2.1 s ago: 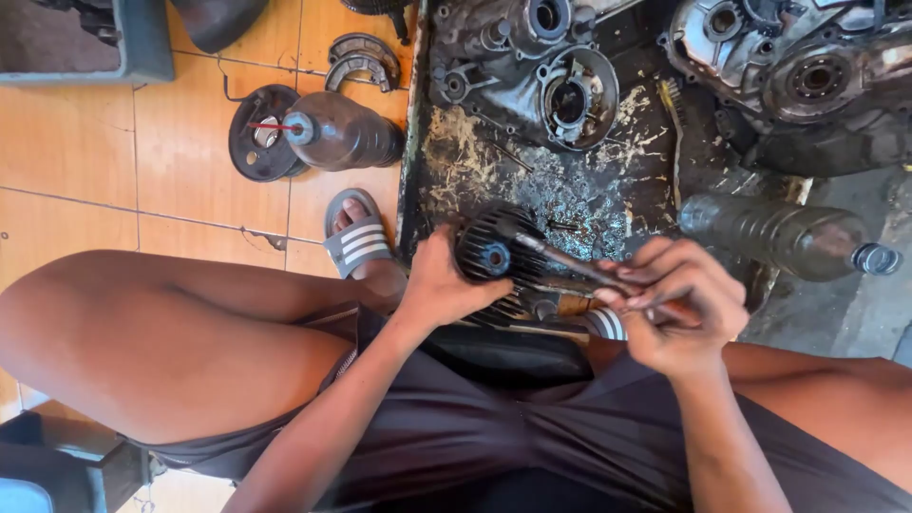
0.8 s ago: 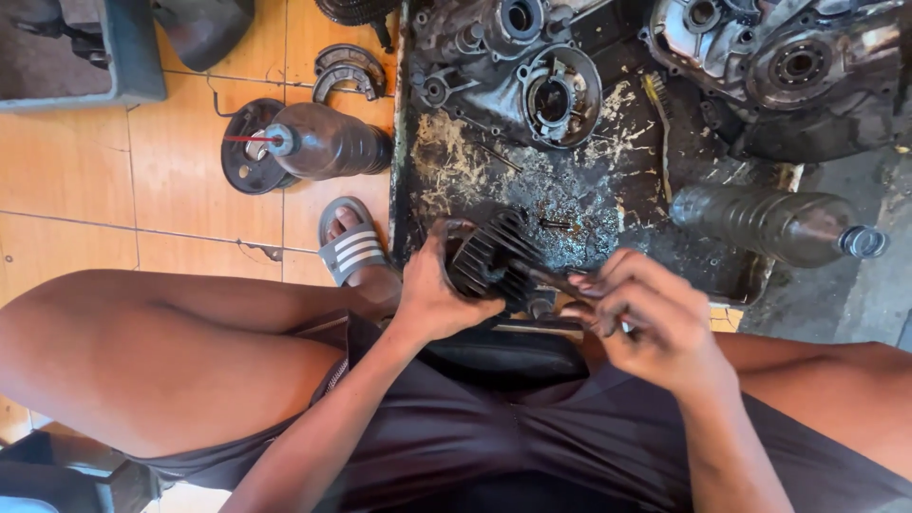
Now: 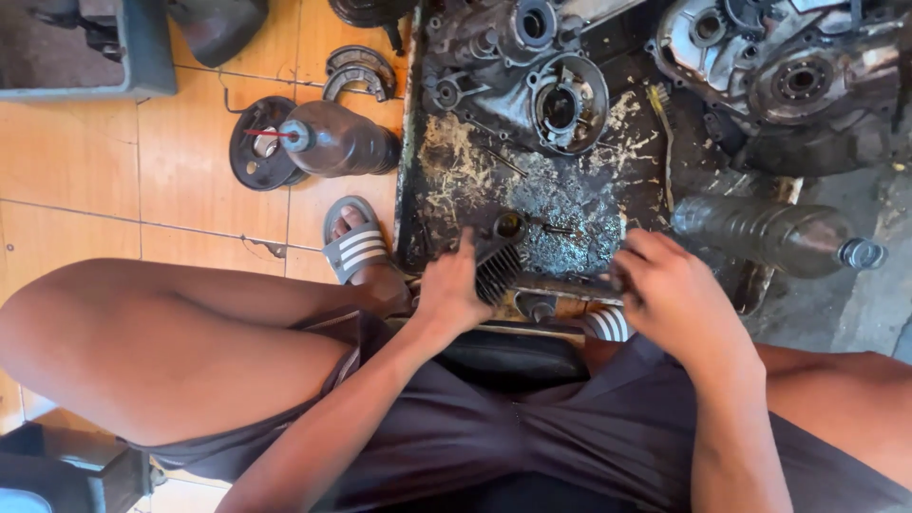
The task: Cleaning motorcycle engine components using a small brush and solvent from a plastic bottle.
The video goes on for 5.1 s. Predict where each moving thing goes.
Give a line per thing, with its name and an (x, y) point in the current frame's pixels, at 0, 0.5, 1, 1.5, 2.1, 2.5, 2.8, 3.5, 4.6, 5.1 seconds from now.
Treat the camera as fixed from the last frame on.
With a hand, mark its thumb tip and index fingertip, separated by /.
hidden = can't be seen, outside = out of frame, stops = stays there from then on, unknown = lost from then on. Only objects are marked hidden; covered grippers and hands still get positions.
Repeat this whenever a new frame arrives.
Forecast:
black finned cylinder head: (493, 269) (464, 234) (452, 226) (453, 225) (464, 231) (463, 228) (457, 229) stops
small orange-handled brush: (616, 279) (631, 263) (623, 280) (572, 290) (566, 285) (569, 256) (602, 242) (628, 144) (616, 148) (610, 153)
plastic bottle with red straw nozzle: (343, 141) (343, 141) (343, 141) (343, 141) (343, 141) (343, 141) (343, 141) (345, 139) outside (310, 127)
left hand: (492, 315)/(467, 230) (467, 259)/(436, 209) (444, 234)/(441, 213) (451, 227)/(440, 217) (470, 232)/(449, 204) (472, 245)/(455, 212) (461, 232)/(433, 218) (393, 169)/(339, 139) (377, 63)/outside (338, 172)/(334, 55)
right hand: (635, 288)/(631, 284) (635, 267)/(640, 274) (630, 285)/(629, 287) (589, 313)/(578, 293) (592, 305)/(579, 291) (585, 279)/(571, 253) (599, 270)/(597, 243) (629, 141)/(636, 130) (634, 140)/(636, 134) (628, 142)/(634, 137)

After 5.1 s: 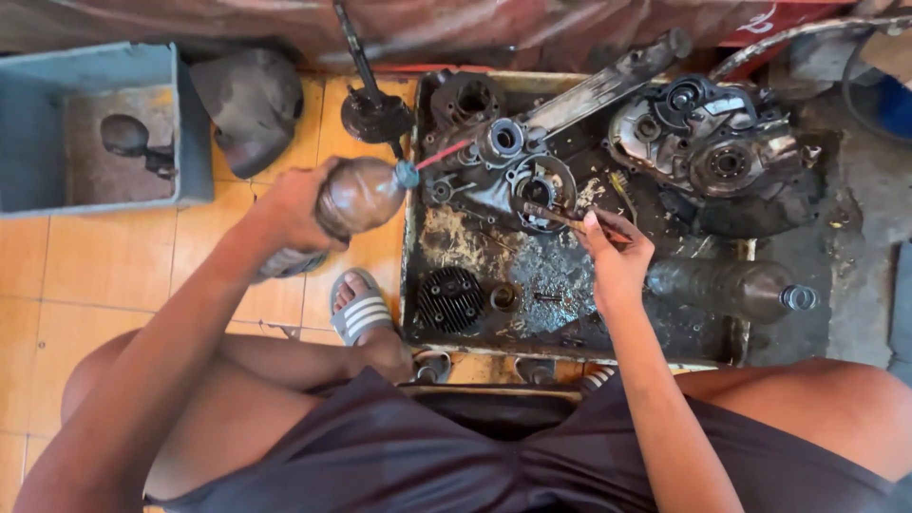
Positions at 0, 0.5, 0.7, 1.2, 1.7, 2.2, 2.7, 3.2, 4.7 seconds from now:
small orange-handled brush: (576, 224) (576, 224) (575, 223) (582, 221) (578, 218) (576, 221) (579, 220) (577, 223) (537, 206)
plastic bottle with red straw nozzle: (328, 214) (303, 216) (296, 207) (273, 187) (265, 205) (262, 224) (255, 228) (243, 233) (343, 210)
left hand: (349, 249)/(348, 159) (347, 246)/(352, 161) (348, 239)/(355, 154) (330, 220)/(346, 144) (314, 231)/(329, 157) (318, 246)/(332, 175) (310, 249)/(327, 181) (301, 252)/(316, 184) (347, 244)/(326, 188)
right hand: (589, 214)/(593, 210) (586, 215)/(588, 211) (588, 216)/(590, 211) (593, 215)/(595, 210) (592, 211)/(595, 207) (589, 213)/(591, 210) (591, 210)/(593, 209) (588, 212)/(590, 211) (538, 209)/(540, 203)

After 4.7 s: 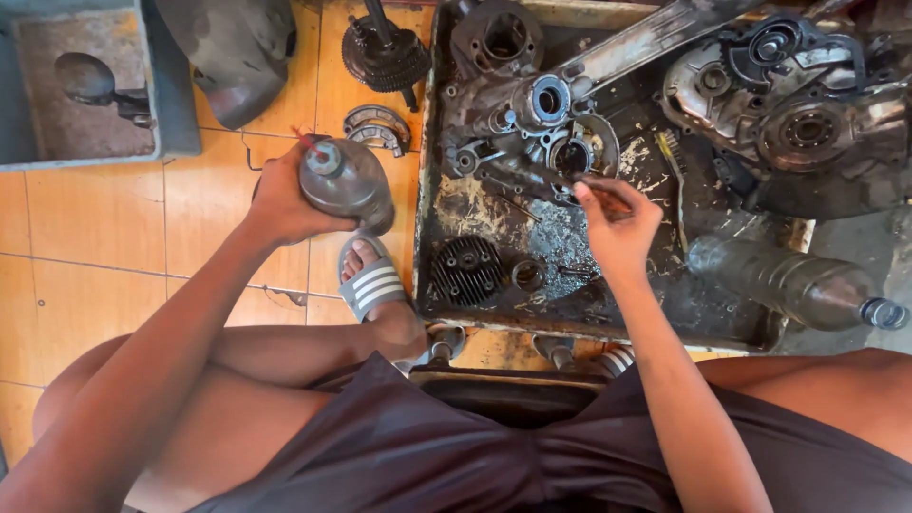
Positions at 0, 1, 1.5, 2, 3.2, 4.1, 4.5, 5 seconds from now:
small orange-handled brush: (576, 185) (583, 189) (585, 201) (596, 202) (567, 174) (589, 185) (585, 187) (583, 192)
plastic bottle with red straw nozzle: (349, 185) (357, 194) (348, 208) stops
left hand: (355, 225)/(328, 158) (353, 245)/(330, 168) (341, 275)/(300, 217) (393, 333)/(347, 297) (457, 351)/(432, 322) (462, 345)/(442, 329) (456, 343)/(440, 330) (453, 330)/(442, 319)
right hand: (576, 188)/(581, 182) (576, 200)/(579, 193) (582, 196)/(583, 194) (592, 195)/(600, 199) (559, 173)/(561, 199) (581, 173)/(582, 186) (577, 183)/(569, 206) (570, 182)/(565, 210)

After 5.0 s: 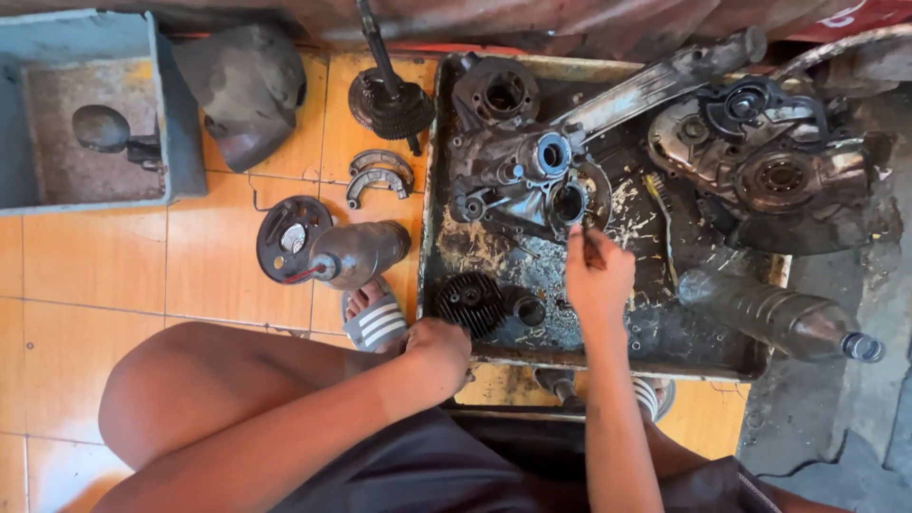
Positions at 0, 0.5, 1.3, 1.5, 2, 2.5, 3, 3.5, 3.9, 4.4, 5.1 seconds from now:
small orange-handled brush: (584, 238) (581, 240) (585, 231) (572, 235) (550, 235) (560, 226) (559, 225) (611, 233) (618, 211) (602, 213) (603, 204)
left hand: (460, 368)/(448, 358) (477, 367)/(475, 333) (480, 369)/(477, 338) (479, 368)/(477, 338) (474, 372)/(473, 338) (476, 372)/(472, 341) (475, 375)/(476, 345) (474, 374)/(477, 345) (477, 375)/(478, 343) (475, 374)/(477, 342) (482, 374)/(485, 343)
right hand: (572, 229)/(568, 254) (569, 235)/(568, 257) (584, 219)/(583, 227) (567, 227)/(558, 249) (546, 225)/(547, 264) (556, 220)/(553, 252) (551, 222)/(558, 261) (633, 224)/(617, 250) (635, 205)/(611, 236) (633, 207)/(615, 243) (615, 188)/(602, 221)

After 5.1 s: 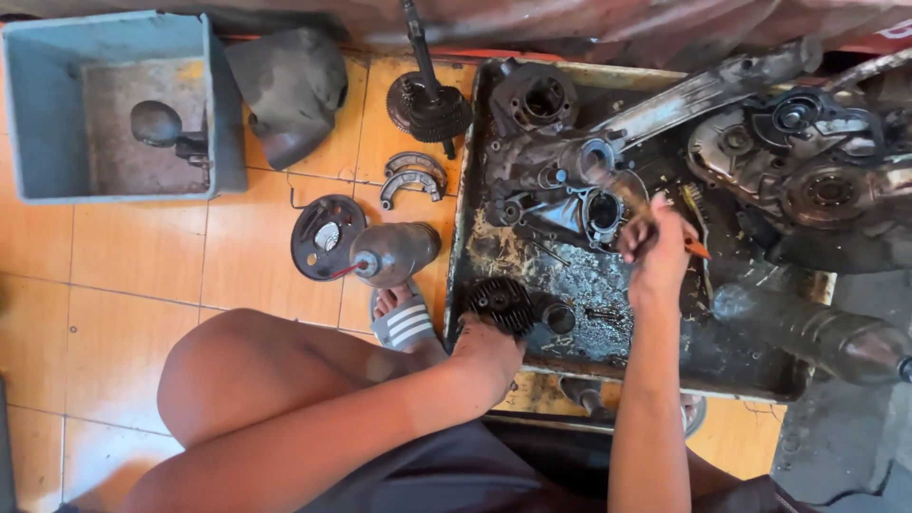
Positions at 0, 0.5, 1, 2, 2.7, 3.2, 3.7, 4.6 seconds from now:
small orange-handled brush: (646, 212) (637, 217) (651, 223) (644, 235) (654, 229) (629, 228) (658, 221) (645, 221)
right hand: (659, 197)/(643, 230) (657, 199)/(640, 235) (676, 212)/(654, 233) (661, 218)/(648, 251) (668, 218)/(650, 253) (652, 217)/(628, 252) (674, 216)/(653, 243) (671, 207)/(643, 227)

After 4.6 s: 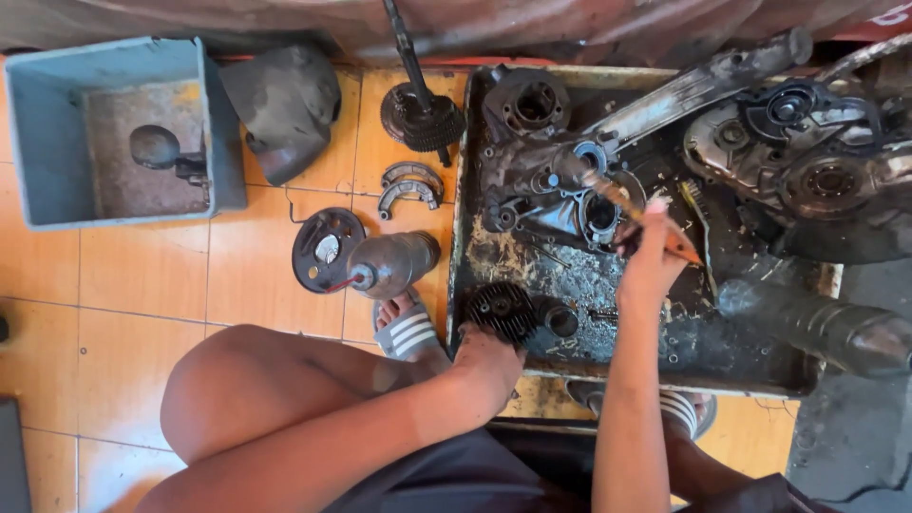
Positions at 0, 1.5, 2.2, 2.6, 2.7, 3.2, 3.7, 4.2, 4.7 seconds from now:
small orange-handled brush: (640, 218) (641, 215) (659, 197) (655, 191) (700, 174) (634, 178) (612, 227) (593, 226) (600, 231)
right hand: (666, 203)/(639, 224) (636, 203)/(626, 226) (645, 177)/(640, 206) (637, 181)/(641, 196) (674, 164)/(665, 187) (620, 179)/(625, 203) (606, 219)/(601, 239) (585, 217)/(599, 257) (588, 220)/(597, 263)

